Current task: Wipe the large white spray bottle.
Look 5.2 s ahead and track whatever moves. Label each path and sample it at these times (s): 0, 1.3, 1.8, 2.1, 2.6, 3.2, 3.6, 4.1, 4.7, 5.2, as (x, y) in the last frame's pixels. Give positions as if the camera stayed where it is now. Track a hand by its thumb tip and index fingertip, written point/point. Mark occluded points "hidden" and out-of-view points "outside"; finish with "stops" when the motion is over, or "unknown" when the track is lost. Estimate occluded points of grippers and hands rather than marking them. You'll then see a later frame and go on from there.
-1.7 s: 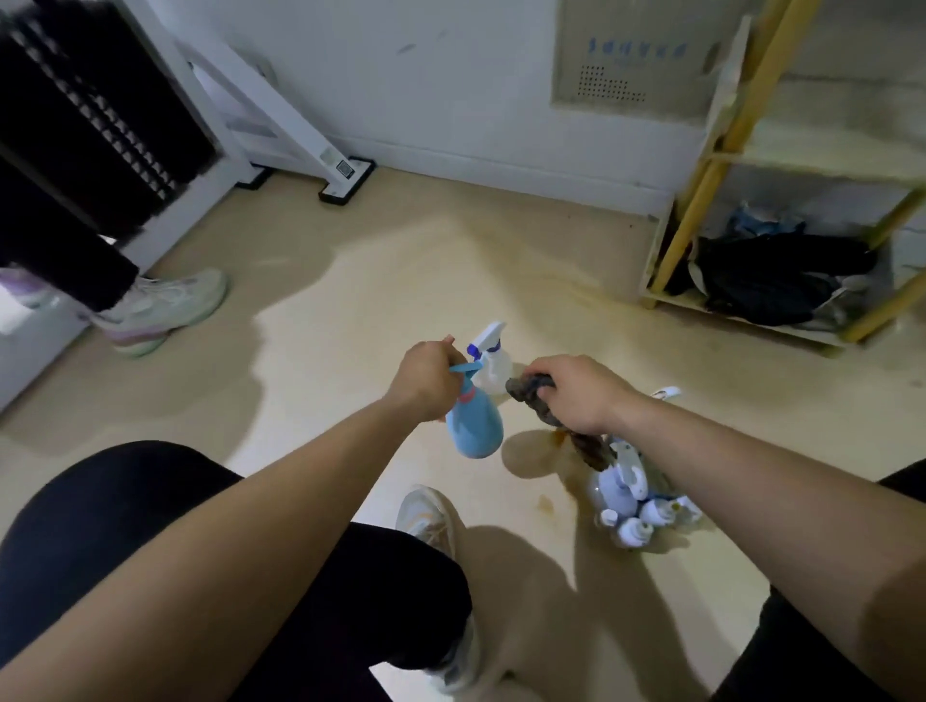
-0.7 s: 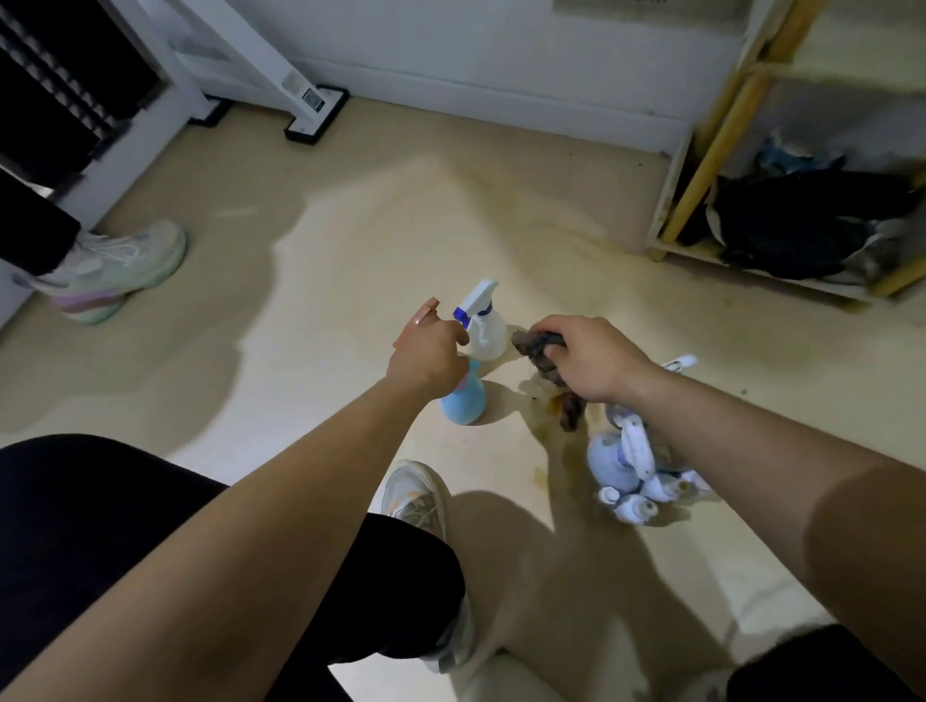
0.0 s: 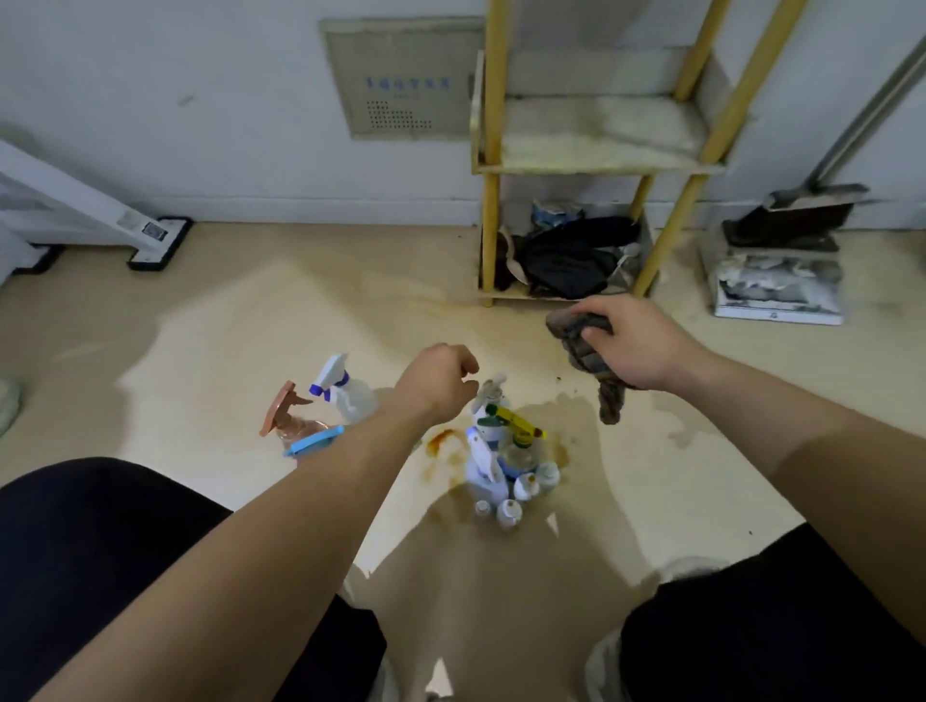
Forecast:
large white spray bottle with teal label: (489, 398) (492, 356) (502, 352) (497, 347) (503, 322) (502, 330) (501, 326) (521, 332) (507, 326) (503, 349)
dark grey cleaning rag: (586, 352) (564, 333) (528, 266) (512, 264) (526, 267) (502, 268) (501, 284) (529, 262) (538, 281) (468, 299)
left hand: (473, 380)/(471, 365) (496, 321)/(482, 314) (504, 276)/(495, 262) (495, 267)/(482, 258) (482, 238)/(480, 224) (470, 223)/(473, 217) (471, 222)/(471, 219) (481, 234)/(481, 228) (472, 233)/(479, 236) (486, 246)/(490, 227)
right hand: (586, 324)/(563, 313) (564, 307)/(557, 288) (534, 256)/(494, 213) (536, 252)/(499, 210) (523, 251)/(500, 218) (501, 284)/(497, 237) (500, 293)/(496, 265) (509, 264)/(498, 237) (500, 278)/(491, 237) (495, 295)/(476, 266)

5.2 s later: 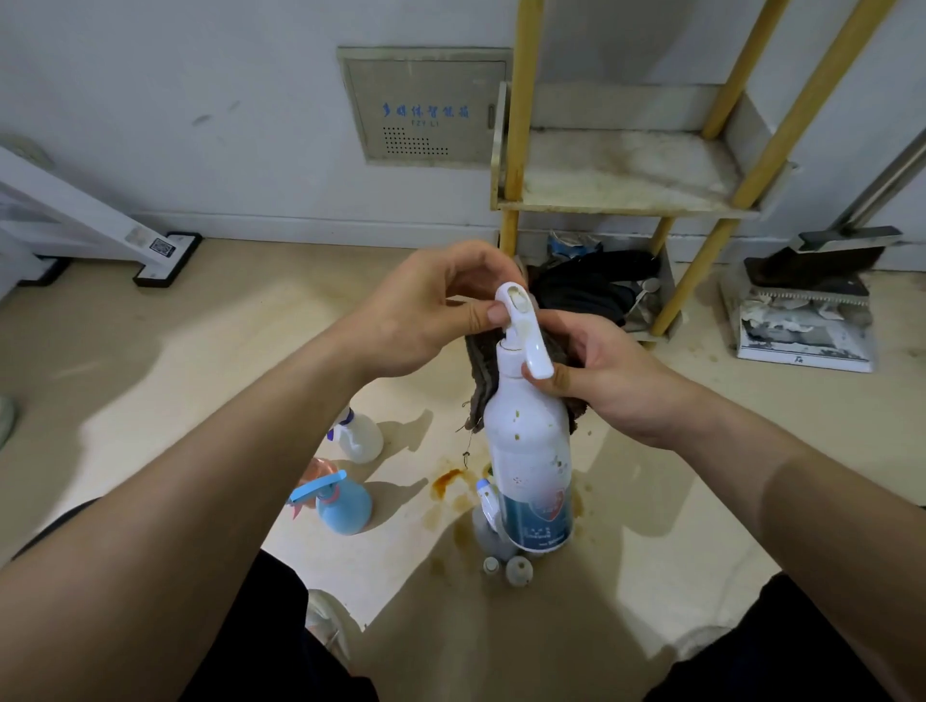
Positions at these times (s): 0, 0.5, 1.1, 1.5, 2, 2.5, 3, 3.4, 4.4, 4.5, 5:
large white spray bottle with teal label: (528, 431) (484, 409) (488, 403) (507, 383) (470, 354) (512, 375) (533, 396) (533, 372) (513, 283) (499, 278) (508, 287)
dark grey cleaning rag: (489, 369) (537, 363) (469, 329) (526, 334) (551, 356) (554, 329) (546, 328) (579, 323) (566, 316) (539, 271) (555, 287)
left hand: (512, 314)/(517, 293) (490, 262)/(473, 263) (456, 250)/(475, 266) (480, 259)/(500, 255) (465, 257)/(477, 244) (480, 260)/(498, 255) (492, 270)/(510, 265) (529, 275)/(511, 276) (498, 268)/(498, 263) (491, 259)/(488, 258) (497, 266)/(485, 263)
right hand: (521, 368)/(499, 331) (530, 337)/(502, 310) (498, 382)/(469, 334) (524, 341)/(518, 286) (568, 328)/(540, 292) (563, 316)/(551, 265) (493, 347)/(513, 303) (527, 308)/(533, 277) (561, 298)/(552, 248) (550, 313)/(545, 248) (559, 295)/(552, 234)

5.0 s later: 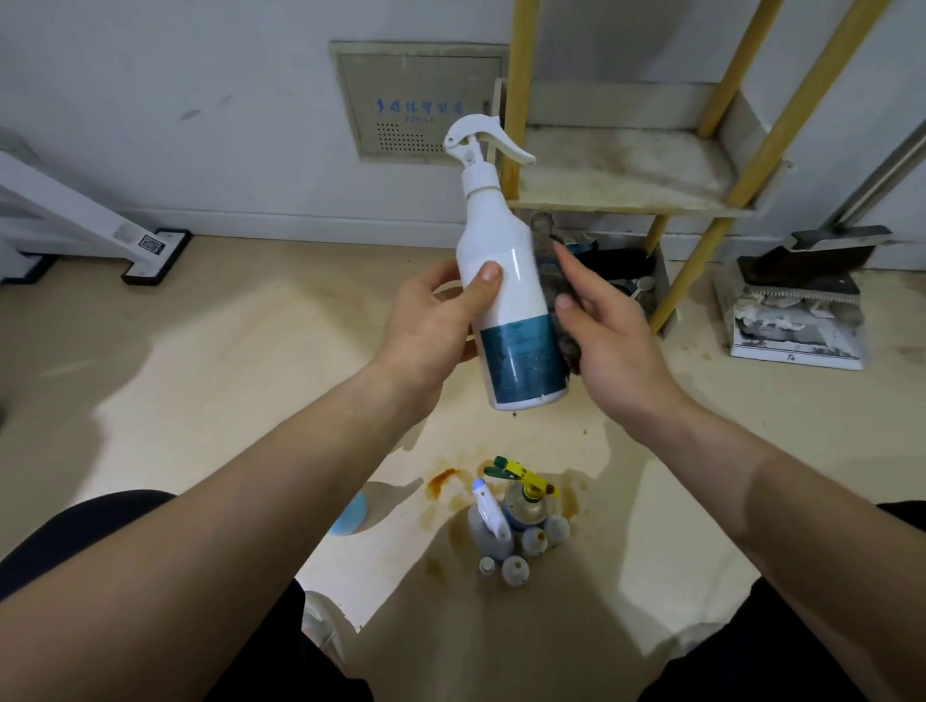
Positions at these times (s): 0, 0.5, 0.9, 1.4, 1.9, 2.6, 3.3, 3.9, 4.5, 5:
large white spray bottle with teal label: (505, 287) (485, 281) (529, 275) (524, 256) (499, 262) (529, 274) (503, 283) (539, 279) (549, 285) (518, 268)
dark grey cleaning rag: (553, 287) (527, 289) (581, 287) (574, 279) (537, 273) (582, 282) (541, 277) (587, 253) (580, 227) (550, 262)
left hand: (494, 265)/(482, 262) (484, 265)/(468, 269) (501, 306)/(497, 278) (493, 275)/(508, 281) (493, 267)/(510, 281) (523, 302)/(509, 283) (516, 284)/(497, 287) (550, 323)/(513, 267) (558, 334)/(528, 260) (546, 311)/(496, 243)
right hand: (557, 294)/(549, 232) (540, 329)/(525, 264) (582, 304)/(569, 251) (568, 300)/(579, 232) (555, 314)/(539, 248) (578, 295)/(584, 229) (556, 318)/(540, 247) (586, 293)/(587, 212) (608, 282)/(584, 209) (570, 307)/(551, 232)

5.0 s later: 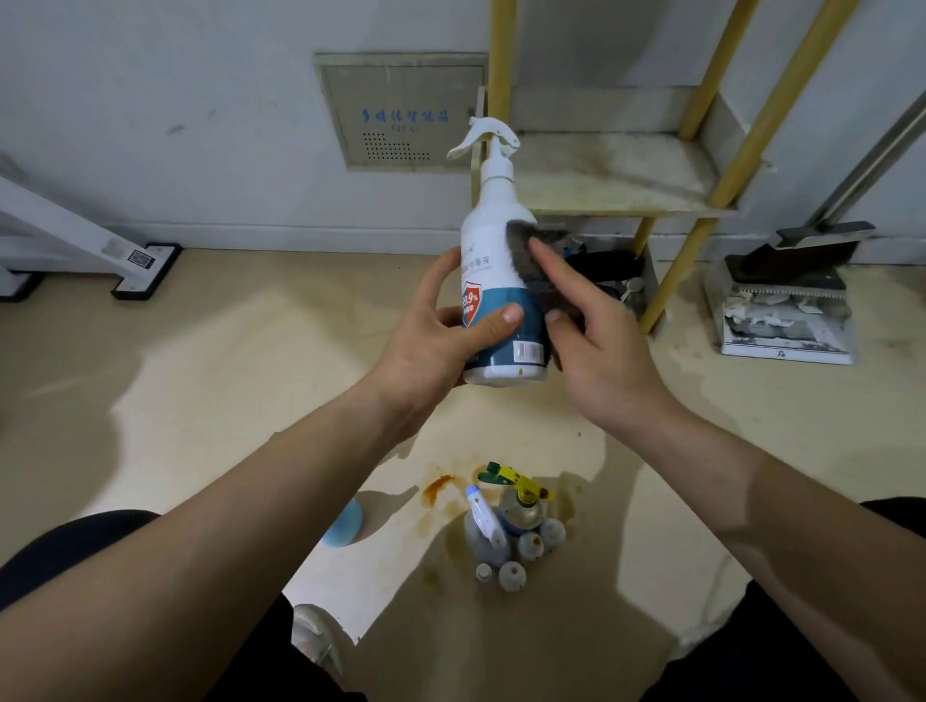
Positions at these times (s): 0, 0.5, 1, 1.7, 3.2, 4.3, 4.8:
large white spray bottle with teal label: (499, 275) (484, 267) (493, 253) (487, 262) (463, 253) (493, 253) (476, 246)
dark grey cleaning rag: (531, 268) (529, 331) (534, 314) (537, 322) (522, 334) (526, 311) (524, 295)
left hand: (527, 317)/(478, 251) (465, 291)/(482, 284) (503, 305)/(465, 279) (488, 317)/(487, 288) (485, 298)/(468, 275) (484, 309)/(472, 277) (508, 315)/(480, 288)
right hand: (553, 312)/(531, 239) (536, 344)/(527, 273) (537, 343)/(541, 265) (545, 350)/(539, 267) (537, 353)/(521, 278) (541, 311)/(533, 254) (534, 332)/(524, 276)

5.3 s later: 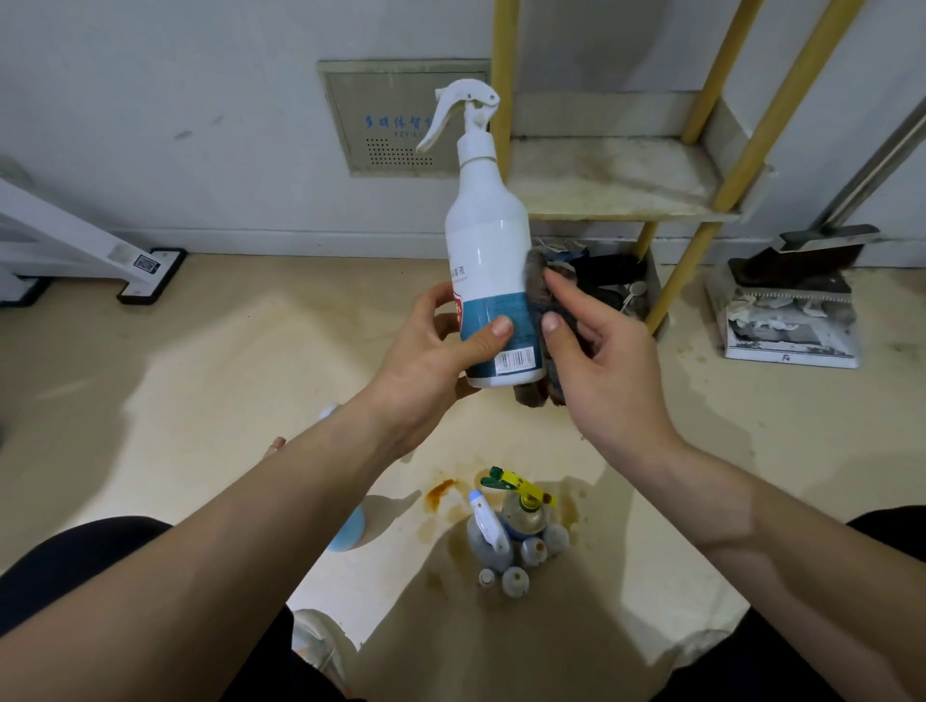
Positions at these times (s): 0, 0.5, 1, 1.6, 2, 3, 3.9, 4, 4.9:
large white spray bottle with teal label: (491, 261) (499, 248) (498, 247) (532, 277) (520, 364) (505, 396) (493, 385) (488, 369) (505, 322)
dark grey cleaning rag: (544, 311) (548, 305) (530, 285) (536, 291) (564, 367) (554, 353) (548, 375) (532, 366) (530, 304)
left hand: (516, 325)/(479, 291) (494, 314)/(488, 278) (521, 329)/(497, 287) (529, 361)/(518, 310) (540, 368)/(493, 289) (549, 383)/(522, 316) (529, 373)/(485, 314) (517, 357)/(467, 305) (507, 331)/(488, 333)
right hand: (550, 318)/(547, 264) (553, 317)/(551, 256) (547, 321)/(531, 265) (557, 333)/(509, 294) (556, 326)/(523, 294) (552, 309)/(516, 293) (547, 334)/(528, 300) (536, 343)/(522, 292) (526, 351)/(524, 280)

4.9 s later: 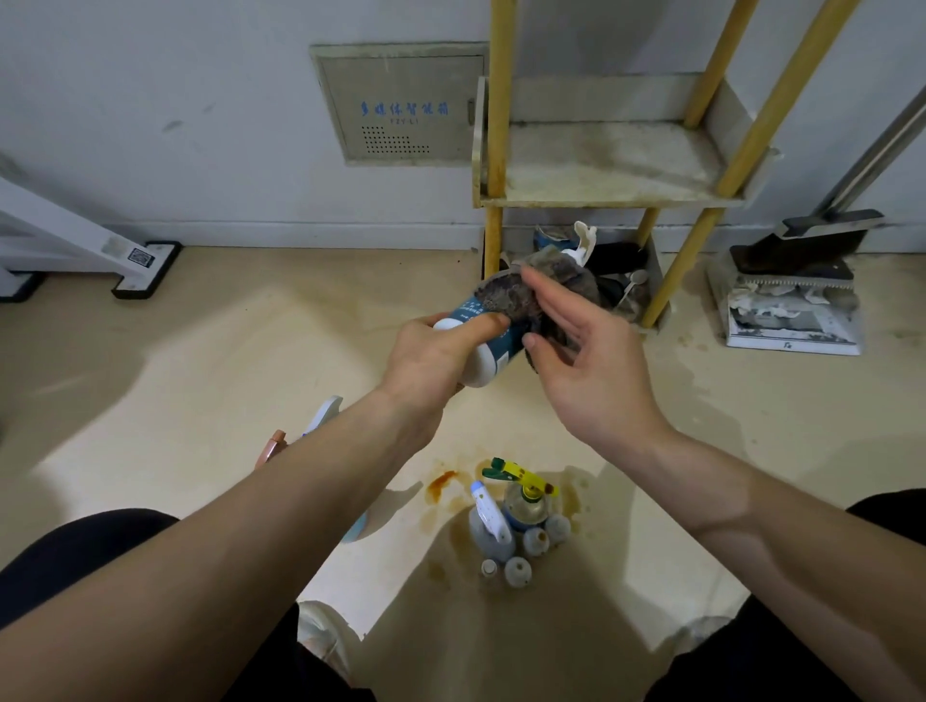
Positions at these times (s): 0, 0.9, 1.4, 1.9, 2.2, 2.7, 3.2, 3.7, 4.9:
large white spray bottle with teal label: (506, 311) (517, 246) (481, 211) (490, 253) (510, 264) (498, 266) (468, 261) (508, 253) (533, 257)
dark grey cleaning rag: (532, 292) (548, 262) (531, 302) (542, 317) (558, 324) (560, 302) (513, 301) (553, 312) (581, 308)
left hand: (509, 320)/(490, 323) (542, 344)/(494, 294) (514, 305)/(465, 258) (525, 340)/(473, 289) (482, 334)/(488, 305) (515, 355)/(495, 301) (515, 331)/(453, 293) (493, 323)/(483, 268) (545, 383)/(497, 300)
right hand: (529, 341)/(525, 268) (554, 293)/(573, 241) (530, 324)/(514, 307) (533, 324)/(511, 319) (545, 319)/(525, 304) (554, 310)/(522, 304) (528, 329)/(509, 301) (560, 312)/(531, 325) (485, 327)/(573, 291)

